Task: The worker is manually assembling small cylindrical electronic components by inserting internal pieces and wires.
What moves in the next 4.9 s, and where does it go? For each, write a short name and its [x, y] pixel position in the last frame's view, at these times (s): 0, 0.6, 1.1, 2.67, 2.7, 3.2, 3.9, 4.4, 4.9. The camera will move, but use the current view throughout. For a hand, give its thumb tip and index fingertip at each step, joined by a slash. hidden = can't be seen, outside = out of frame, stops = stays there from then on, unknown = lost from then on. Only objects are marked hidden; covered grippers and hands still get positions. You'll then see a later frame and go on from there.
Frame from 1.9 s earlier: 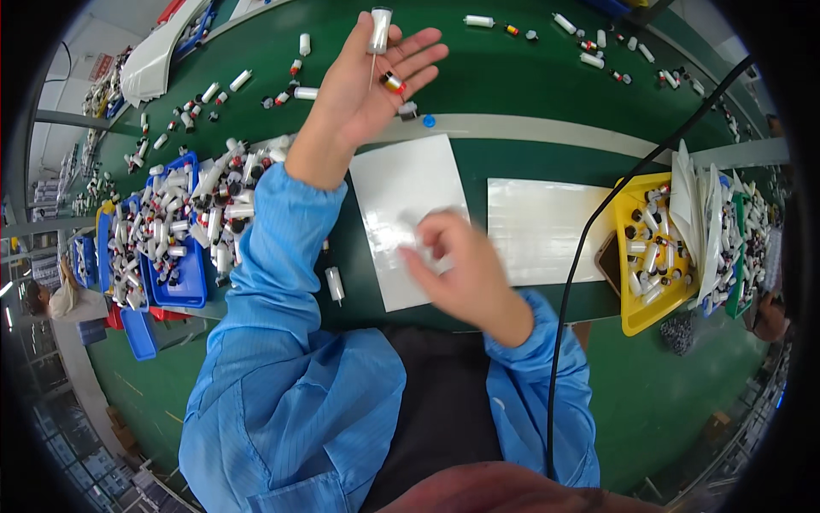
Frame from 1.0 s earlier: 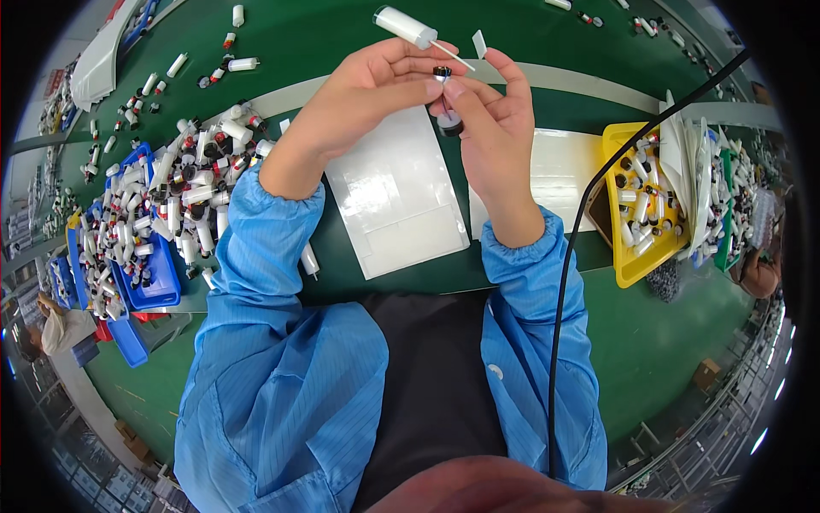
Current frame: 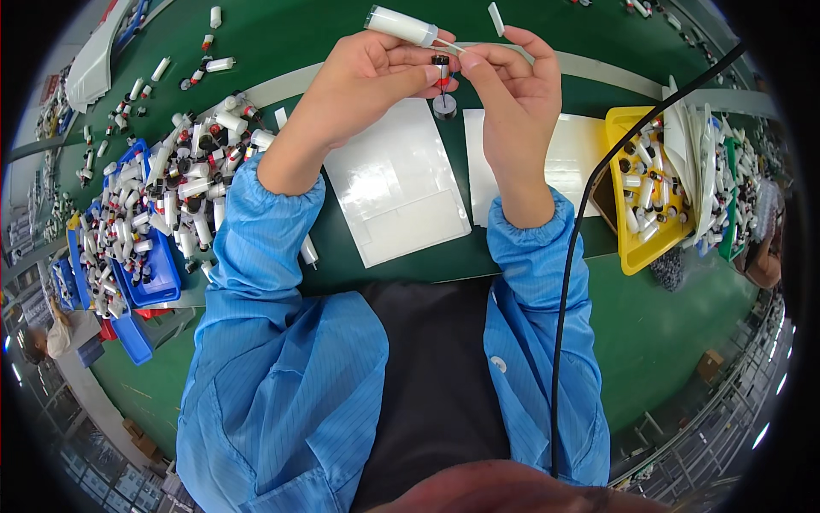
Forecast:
white cylindrical component with wired red-black cap: [406, 28] [395, 23] [412, 36] [394, 37] [392, 35] [403, 45] [430, 59] [411, 53] [412, 55]
small white adhesive strip: [496, 18] [482, 48] [454, 69] [479, 56] [476, 48] [500, 31] [489, 42] [461, 62] [450, 63]
left hand: [435, 70]/[449, 39] [427, 59]/[442, 32] [434, 74]/[455, 45] [426, 52]/[439, 30] [424, 47]/[435, 24] [437, 54]/[445, 30] [439, 51]/[450, 33] [442, 65]/[456, 44] [444, 72]/[451, 45]
right hand: [472, 60]/[502, 28] [506, 58]/[497, 49] [479, 69]/[467, 61] [477, 65]/[479, 44] [472, 64]/[483, 40] [449, 66]/[506, 29] [508, 47]/[504, 40] [481, 60]/[475, 60] [466, 58]/[464, 60]

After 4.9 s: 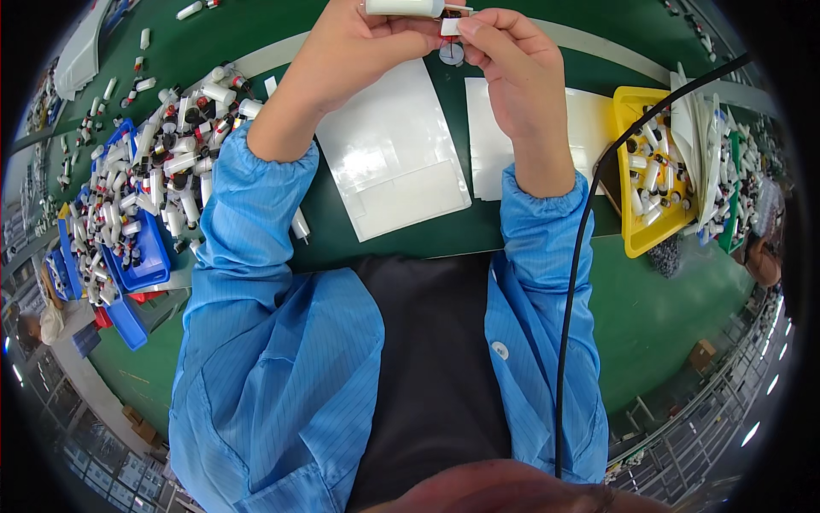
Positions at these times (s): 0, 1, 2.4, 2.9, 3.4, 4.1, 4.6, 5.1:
white cylindrical component with wired red-black cap: [413, 8] [410, 20] hidden [116, 61] stops
left hand: [446, 35]/[455, 9] [449, 36]/[453, 8] outside unknown
right hand: [471, 23]/[468, 25] [467, 23]/[467, 21] [439, 124]/[429, 110] [383, 206]/[375, 198] [384, 211]/[378, 200] [416, 51]/[462, 1] [436, 43]/[476, 4] [434, 39]/[467, 7]

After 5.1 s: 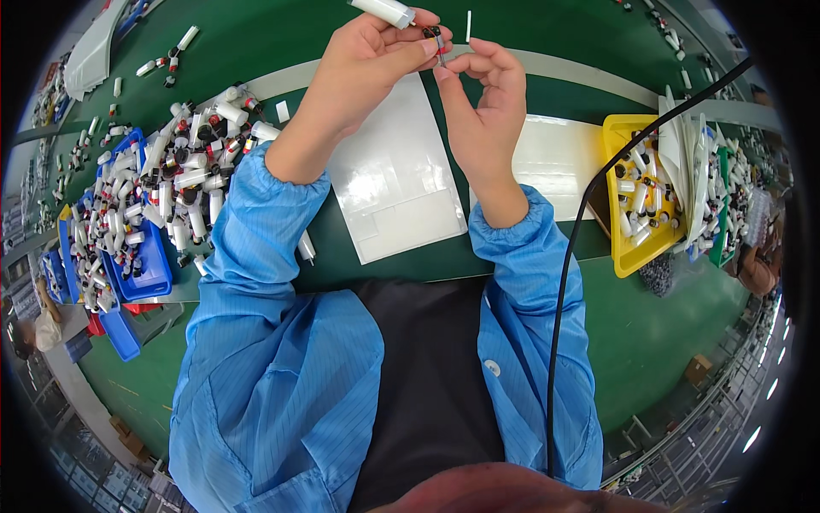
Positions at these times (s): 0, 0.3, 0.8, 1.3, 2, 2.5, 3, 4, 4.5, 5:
white cylindrical component with wired red-black cap: [391, 12] [396, 16] [417, 30] [421, 32] [230, 46] [166, 70] stops
white cylindrical component with wired red-black cap: hidden hidden hidden hidden hidden outside outside [368, 4] [396, 7] [411, 5]
small white adhesive strip: [469, 26] [495, 33] [457, 63] [450, 63] hidden hidden hidden hidden hidden hidden
small white adhesive strip: hidden hidden hidden hidden hidden hidden hidden [399, 217] [467, 32] [485, 48]
left hand: [425, 43]/[431, 20] [435, 43]/[441, 19] [448, 63]/[461, 41] [444, 64]/[456, 32] [394, 24]/outside [242, 14]/outside outside outside [391, 10]/[443, 11] [439, 45]/[445, 13]
right hand: [440, 74]/[471, 45] [484, 60]/[504, 37] [482, 64]/[472, 59] [468, 66]/[466, 61] [452, 94]/[439, 85] [402, 231]/[386, 212] [400, 232]/[391, 220] [402, 225]/[402, 209] [437, 85]/[477, 42] [461, 81]/[493, 52]

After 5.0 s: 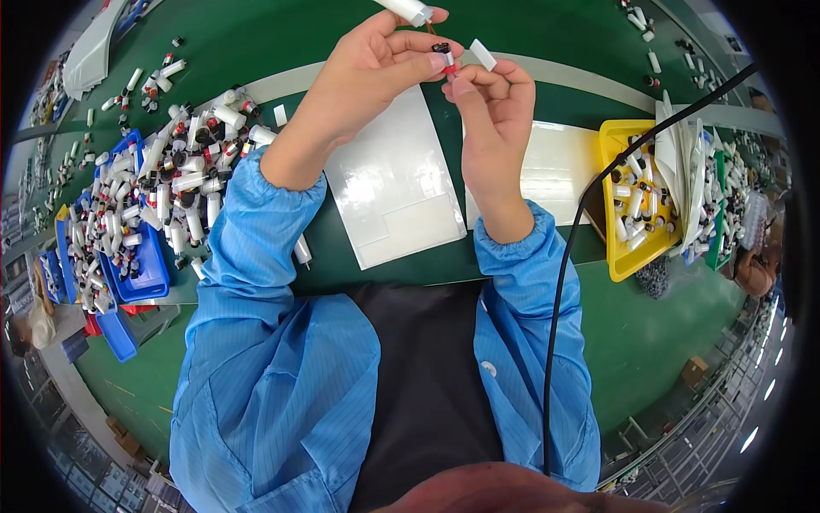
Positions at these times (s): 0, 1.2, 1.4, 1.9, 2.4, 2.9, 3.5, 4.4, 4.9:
white cylindrical component with wired red-black cap: [410, 10] [409, 48] [406, 56] [402, 103] [213, 38] [231, 34] stops
white cylindrical component with wired red-black cap: hidden hidden hidden hidden outside outside [428, 7] outside [429, 17]
small white adhesive strip: [483, 54] [447, 64] [446, 66] [449, 100] hidden hidden hidden hidden hidden
small white adhesive strip: hidden hidden hidden hidden hidden [408, 241] [468, 41] [490, 42] [459, 58]
left hand: [437, 51]/[444, 18] [436, 65]/[451, 38] [436, 70]/[450, 42] [423, 101]/[449, 54] [235, 27]/[227, 14] outside [398, 6]/[460, 26] [434, 39]/[443, 7] [447, 57]/[465, 21]
right hand: [459, 86]/[491, 58] [462, 66]/[459, 62] [457, 72]/[460, 61] [443, 102]/[442, 64] [401, 230]/[394, 222] [410, 244]/[410, 227] [429, 81]/[476, 50] [454, 74]/[498, 53] [482, 59]/[478, 48]

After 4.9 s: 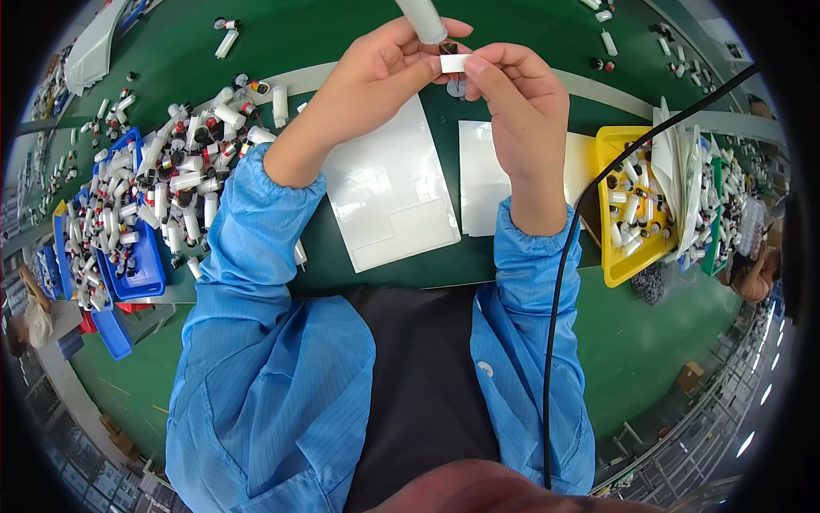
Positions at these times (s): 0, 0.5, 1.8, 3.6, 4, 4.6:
white cylindrical component with wired red-black cap: [425, 22] [413, 56] hidden hidden hidden hidden
white cylindrical component with wired red-black cap: hidden hidden hidden outside [418, 21] [413, 16]
small white adhesive strip: hidden hidden hidden [451, 58] [478, 47] [472, 51]
left hand: [443, 62]/[462, 26] [446, 71]/[463, 41] [255, 5]/outside outside [410, 29]/[454, 38] [439, 62]/[446, 29]
right hand: [477, 64]/[474, 53] [466, 63]/[466, 53] [407, 243]/[393, 221] [435, 101]/[461, 73] [449, 88]/[483, 55] [445, 88]/[479, 65]

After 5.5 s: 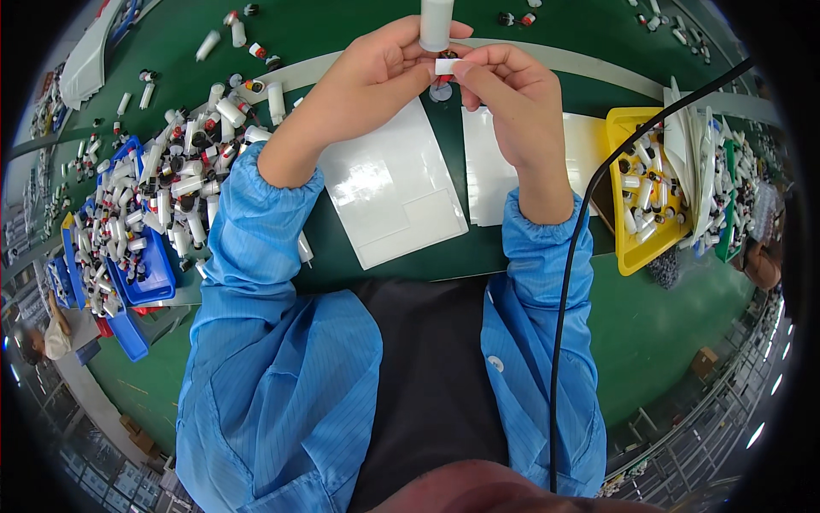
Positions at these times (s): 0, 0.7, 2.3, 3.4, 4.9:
white cylindrical component with wired red-black cap: [436, 28] [399, 40] hidden hidden hidden
white cylindrical component with wired red-black cap: hidden hidden hidden [392, 8] [409, 28]
small white adhesive strip: [447, 67] [455, 81] hidden hidden hidden
small white adhesive strip: hidden hidden hidden [445, 21] [440, 64]
left hand: [436, 67]/[465, 31] [445, 72]/[474, 39] outside [383, 1]/[436, 0] [429, 66]/[446, 22]
right hand: [463, 69]/[460, 59] [461, 70]/[466, 49] [426, 216]/[421, 211] [420, 90]/[453, 38] [451, 66]/[453, 60]

